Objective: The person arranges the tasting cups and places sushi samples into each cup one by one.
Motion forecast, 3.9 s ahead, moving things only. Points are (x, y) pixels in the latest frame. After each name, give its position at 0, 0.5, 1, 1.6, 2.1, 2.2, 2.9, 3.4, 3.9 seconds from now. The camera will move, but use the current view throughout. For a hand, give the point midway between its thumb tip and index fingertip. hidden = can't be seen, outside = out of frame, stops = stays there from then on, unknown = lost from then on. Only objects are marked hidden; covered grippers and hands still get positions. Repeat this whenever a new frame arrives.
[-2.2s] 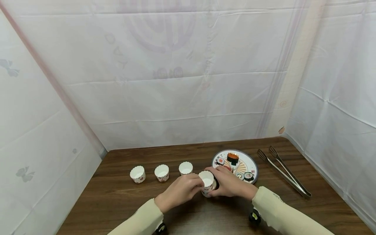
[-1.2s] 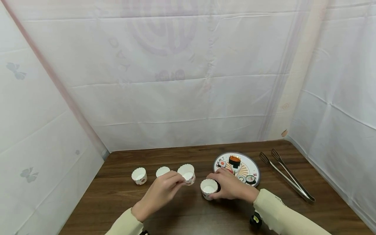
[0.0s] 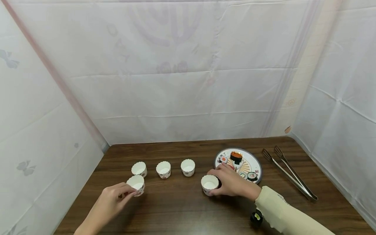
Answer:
white patterned paper cup: (136, 185) (129, 194) (129, 197) stops
left hand: (131, 195) (124, 205) (123, 207) (122, 207) (122, 207) (122, 206) (143, 189) (171, 183) (195, 185)

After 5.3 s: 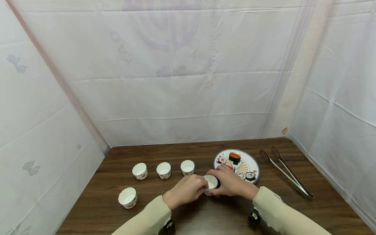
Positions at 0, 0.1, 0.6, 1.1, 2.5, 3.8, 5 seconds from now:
white patterned paper cup: (210, 183) (210, 183) (211, 183) (209, 181) (191, 177) (167, 188) (162, 192)
left hand: (201, 192) (201, 191) (201, 191) (202, 190) (186, 186) (160, 196) (155, 200)

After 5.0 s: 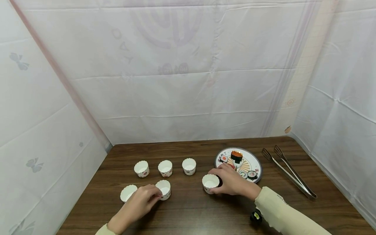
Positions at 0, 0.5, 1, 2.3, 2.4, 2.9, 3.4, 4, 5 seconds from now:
white patterned paper cup: (210, 183) (210, 183) (210, 183) (210, 183) (210, 183) (210, 183) (210, 183) (216, 183) (202, 177)
left hand: (157, 198) (158, 195) (165, 187) (204, 186) (205, 187) (206, 191) (206, 190) (206, 190) (196, 186)

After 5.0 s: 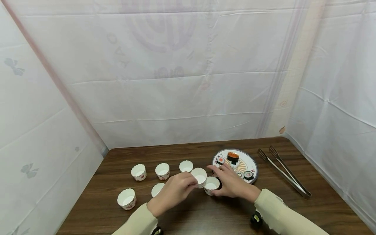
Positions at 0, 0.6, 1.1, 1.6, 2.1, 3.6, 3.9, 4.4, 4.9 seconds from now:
white patterned paper cup: (199, 178) (189, 186) (187, 191) stops
white patterned paper cup: (211, 186) (211, 186) (211, 186) (211, 185) (209, 181) (206, 177) stops
left hand: (193, 187) (183, 195) (180, 200) (179, 203) (180, 202) (166, 193) (149, 191) (127, 189) (118, 193)
right hand: (204, 180) (204, 182) (204, 182) (204, 183) (202, 180) (206, 171) (222, 164) (255, 159) (273, 164)

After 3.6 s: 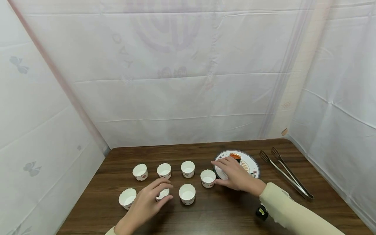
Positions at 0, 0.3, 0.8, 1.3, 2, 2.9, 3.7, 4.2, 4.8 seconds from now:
metal tongs: (287, 173) (287, 173) (287, 173) (287, 173) (287, 173) (287, 172) (286, 166) (284, 164) (279, 174)
left hand: (168, 194) (151, 191) (129, 189) (120, 193) (123, 199) stops
right hand: (208, 172) (224, 165) (257, 161) (275, 165) (283, 172) (283, 172) (288, 168) (287, 170) (284, 180)

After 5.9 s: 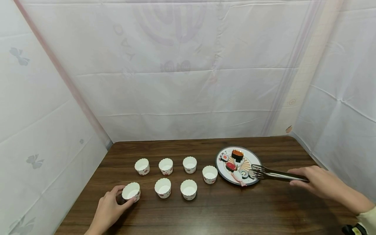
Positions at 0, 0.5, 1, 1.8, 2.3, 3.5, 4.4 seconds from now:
metal tongs: (280, 174) (280, 175) (280, 174) (282, 172) (280, 165) (236, 151) (193, 158)
seaweed-wrapped sushi roll: (254, 173) (254, 173) (255, 173) (256, 171) (254, 164) (212, 152) (173, 160)
right hand: (285, 180) (285, 179) (285, 179) (287, 176) (285, 167) (239, 153) (196, 158)

